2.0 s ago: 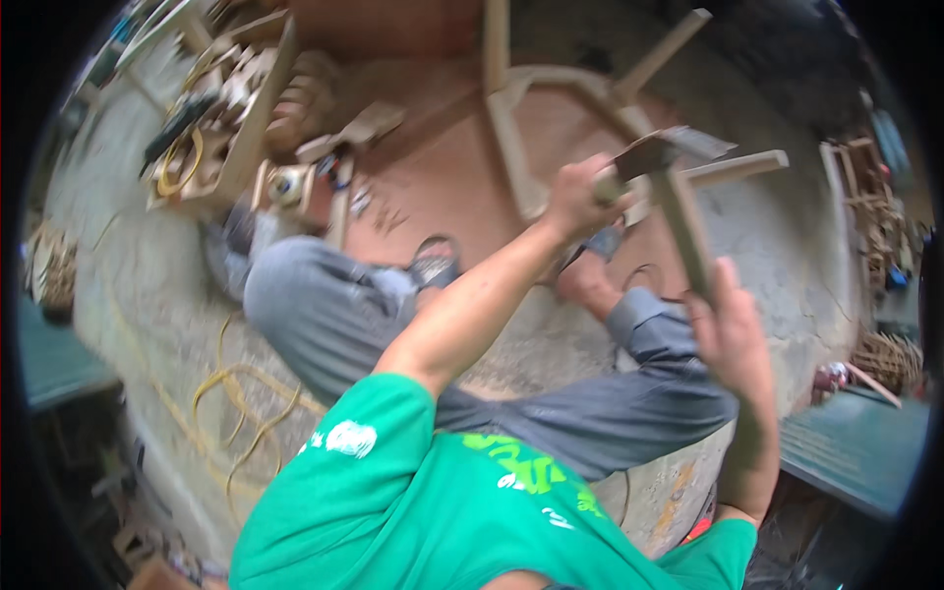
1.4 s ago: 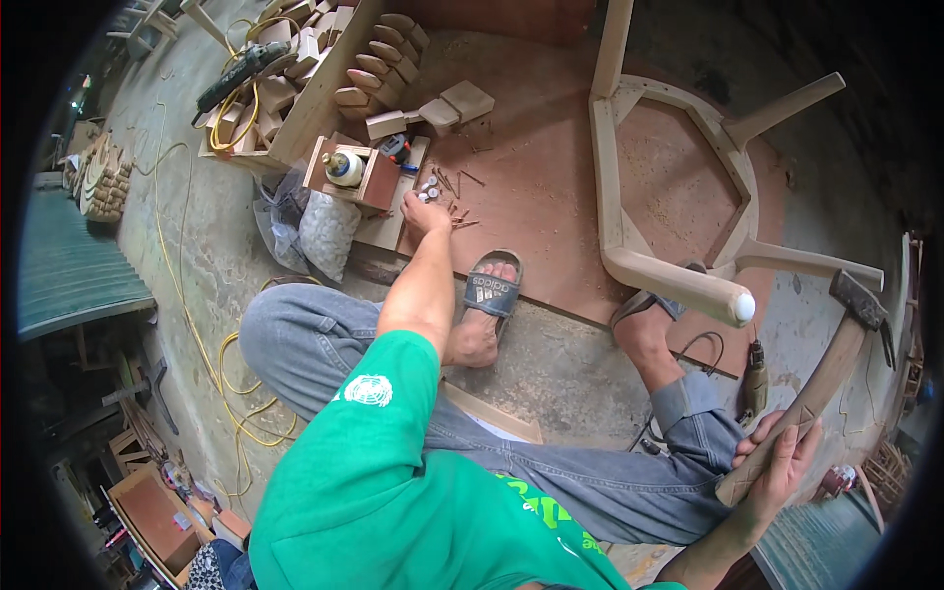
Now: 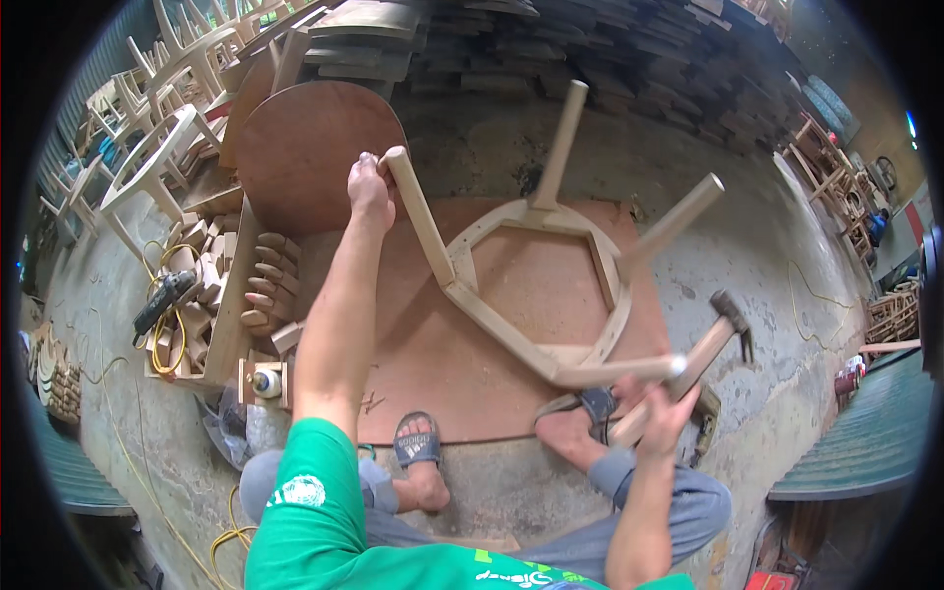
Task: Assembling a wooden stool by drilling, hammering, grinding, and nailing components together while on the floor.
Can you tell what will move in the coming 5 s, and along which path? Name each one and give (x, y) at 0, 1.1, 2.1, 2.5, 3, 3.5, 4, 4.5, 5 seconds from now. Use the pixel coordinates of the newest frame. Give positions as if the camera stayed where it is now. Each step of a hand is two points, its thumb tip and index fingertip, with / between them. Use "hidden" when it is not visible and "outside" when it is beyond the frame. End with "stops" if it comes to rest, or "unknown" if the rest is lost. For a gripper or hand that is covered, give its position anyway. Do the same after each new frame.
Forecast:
claw hammer with wooden handle: (696, 361) (740, 418) (667, 443) (667, 441) (762, 459) (796, 511) (653, 432) (657, 379) (701, 367)
four-legged wooden stool frame: (537, 288) (589, 348) (589, 348) (589, 348) (555, 335) (556, 335) (546, 354) (551, 337) (532, 298)
white nail-on foot glide: (382, 167) (560, 371) (574, 371) (575, 372) (733, 230) stops
left hand: (362, 156)/(378, 157) (584, 399)/(602, 385) (599, 404)/(611, 362) (594, 403)/(606, 362) (615, 403)/(599, 378) (617, 382)/(599, 384) (606, 386)/(596, 383) (474, 295)/(460, 261) (417, 181)/(407, 172)
right hand: (649, 383)/(686, 354) (682, 470)/(725, 419) (665, 508)/(683, 495) (664, 505)/(682, 492) (686, 527)/(714, 504) (699, 529)/(710, 505) (664, 494)/(687, 478) (596, 416)/(632, 388) (647, 376)/(695, 368)

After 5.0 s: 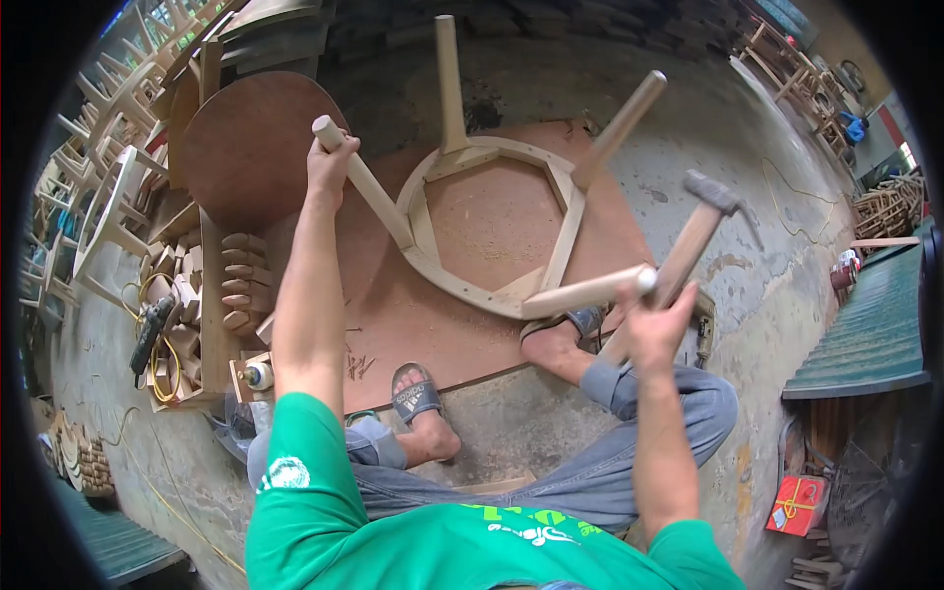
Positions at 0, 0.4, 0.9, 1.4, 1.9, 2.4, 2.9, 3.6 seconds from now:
claw hammer with wooden handle: (679, 263) (767, 215) (742, 264) (706, 271) (686, 272) (677, 277) stops
four-legged wooden stool frame: (491, 224) (505, 241) (483, 238) stops
white nail-on foot glide: hidden hidden hidden (327, 354) (405, 269) (492, 270) (505, 278) (512, 285)
left hand: (354, 141)/(344, 136) (503, 279)/(486, 280) (461, 308)/(459, 295) (339, 355)/(332, 353) (389, 265)/(389, 263) (500, 286)/(506, 251) (514, 297)/(525, 280) (517, 308)/(528, 286)
right hand: (622, 279)/(674, 265) (743, 194)/(761, 208) (727, 261)/(736, 245) (694, 281)/(697, 266) (661, 292)/(673, 272) (651, 301)/(661, 281) (645, 306)/(654, 284) (658, 334)/(669, 312)

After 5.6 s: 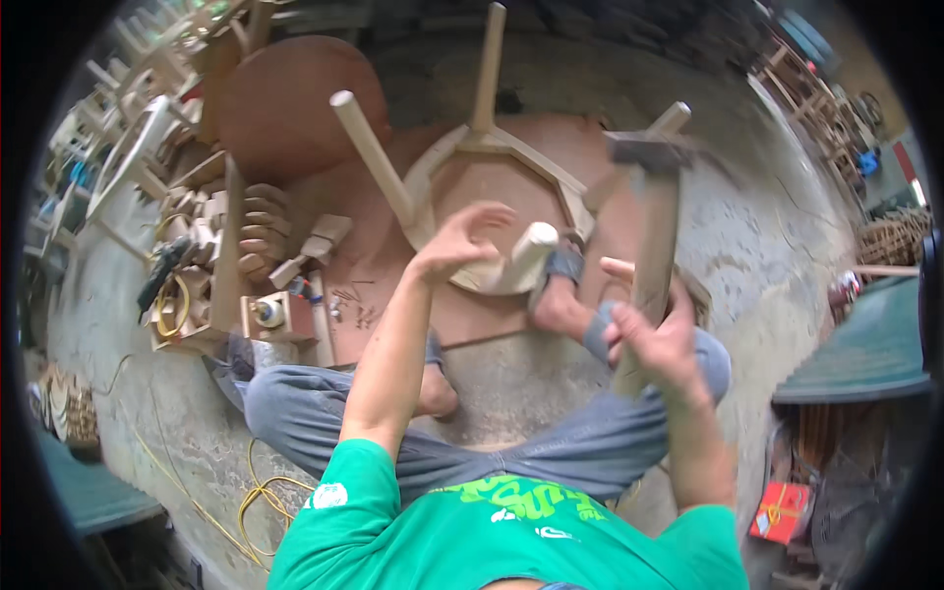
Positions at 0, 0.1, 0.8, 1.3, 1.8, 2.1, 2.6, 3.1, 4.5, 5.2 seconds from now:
claw hammer with wooden handle: (655, 243) (610, 283) (735, 204) (738, 253) (694, 243) (680, 233) (665, 236) (633, 289) (579, 372) (451, 324)
four-legged wooden stool frame: (496, 204) (504, 208) (514, 214) stops
white nail-on foot glide: hidden hidden hidden hidden (334, 317) (333, 312) (396, 247) hidden hidden hidden
left hand: (500, 247)/(506, 219) (396, 155)/(367, 153) (535, 246)/(516, 202) (463, 250)/(470, 248) (342, 319)/(333, 319) (338, 313)/(333, 318) (402, 247)/(400, 245) (397, 297)/(393, 299) (344, 275)/(352, 286) (135, 267)/(135, 265)
right hand: (618, 305)/(621, 267) (572, 306)/(588, 258) (710, 196)/(711, 192) (724, 260)/(730, 225) (698, 275)/(703, 247) (682, 282)/(687, 257) (642, 284)/(645, 270) (643, 292)/(642, 282) (579, 384)/(573, 379) (493, 359)/(492, 352)

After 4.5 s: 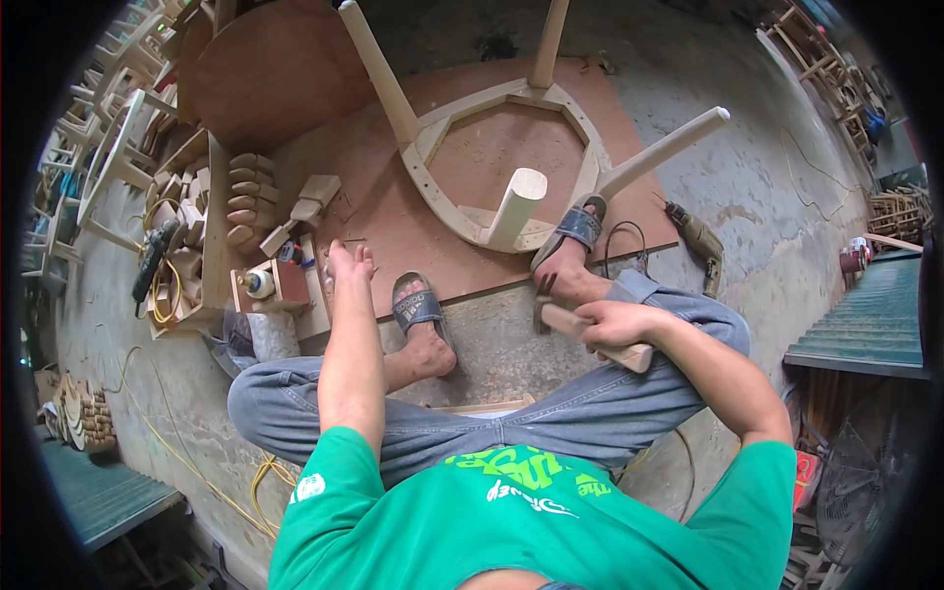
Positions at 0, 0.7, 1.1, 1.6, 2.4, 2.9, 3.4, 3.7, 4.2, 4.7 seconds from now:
claw hammer with wooden handle: (583, 327) (445, 276) stops
angle grinder with yellow cord: (153, 258) (153, 258) (154, 258) (163, 264) hidden hidden hidden (808, 218) (751, 268) (758, 188)
left hand: (333, 233)/(344, 243) (119, 257)/(120, 256) (150, 275)/(144, 258) (155, 278)/(150, 263) unknown
right hand: (583, 339)/(577, 333) (493, 311)/(492, 304) (518, 339)/(523, 330) (527, 326)/(537, 325) (261, 265)/(244, 201) unknown

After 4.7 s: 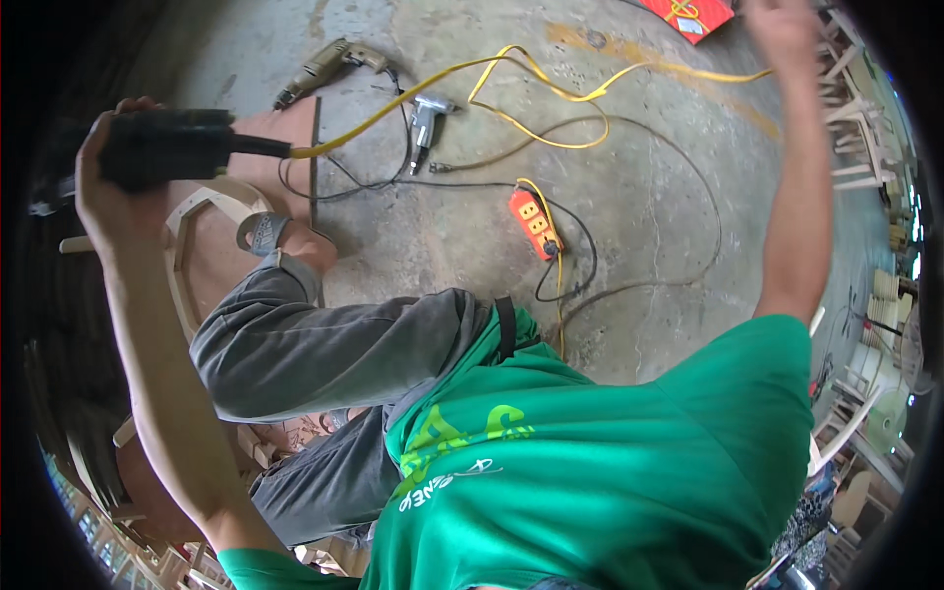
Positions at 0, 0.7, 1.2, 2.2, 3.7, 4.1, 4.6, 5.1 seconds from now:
angle grinder with yellow cord: (147, 150) (193, 191) (194, 200) (197, 196) hidden (168, 264) (184, 259) (232, 355)
left hand: (99, 135)/(123, 106) (152, 157)/(173, 145) (157, 158)/(172, 154) (170, 156)/(186, 153) (118, 323)/(80, 248) (250, 347)/(234, 284) (300, 318)/(283, 323) (302, 308)/(284, 329)
right hand: outside (550, 225)/(556, 220) (544, 216)/(547, 208) (548, 223)/(547, 220) unknown

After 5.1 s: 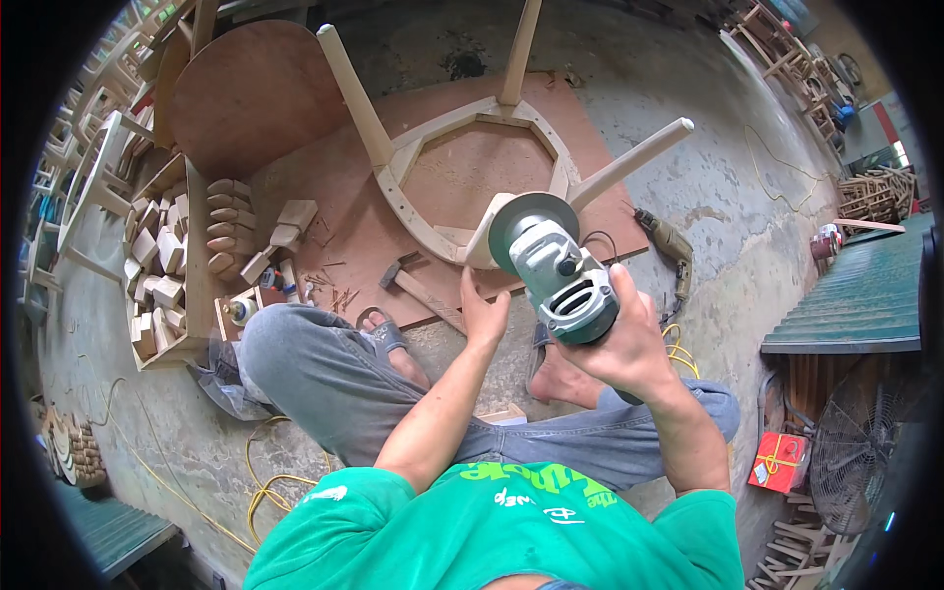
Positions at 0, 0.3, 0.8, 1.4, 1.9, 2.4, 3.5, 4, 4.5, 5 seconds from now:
angle grinder with yellow cord: (568, 292) (551, 289) (595, 268) (631, 236) (573, 212) (482, 242) (480, 139) (512, 149) (488, 211) (459, 176)
left hand: (504, 290)/(469, 266) (527, 325)/(512, 307) (515, 324)/(499, 310) (508, 226)/(497, 225) (433, 215)/(418, 209) (434, 275)/(410, 255) (581, 322)/(566, 312) (666, 122)/(598, 143) (593, 115)/(578, 121) (580, 80)/(537, 129)
right hand: (556, 337)/(592, 288) (547, 336)/(579, 288) (578, 311)/(604, 252) (611, 271)/(634, 219) (558, 259)/(571, 192) (488, 288)/(499, 229) (477, 171)/(493, 130) (511, 157)/(503, 110) (530, 207)/(475, 173) (466, 203)/(458, 152)

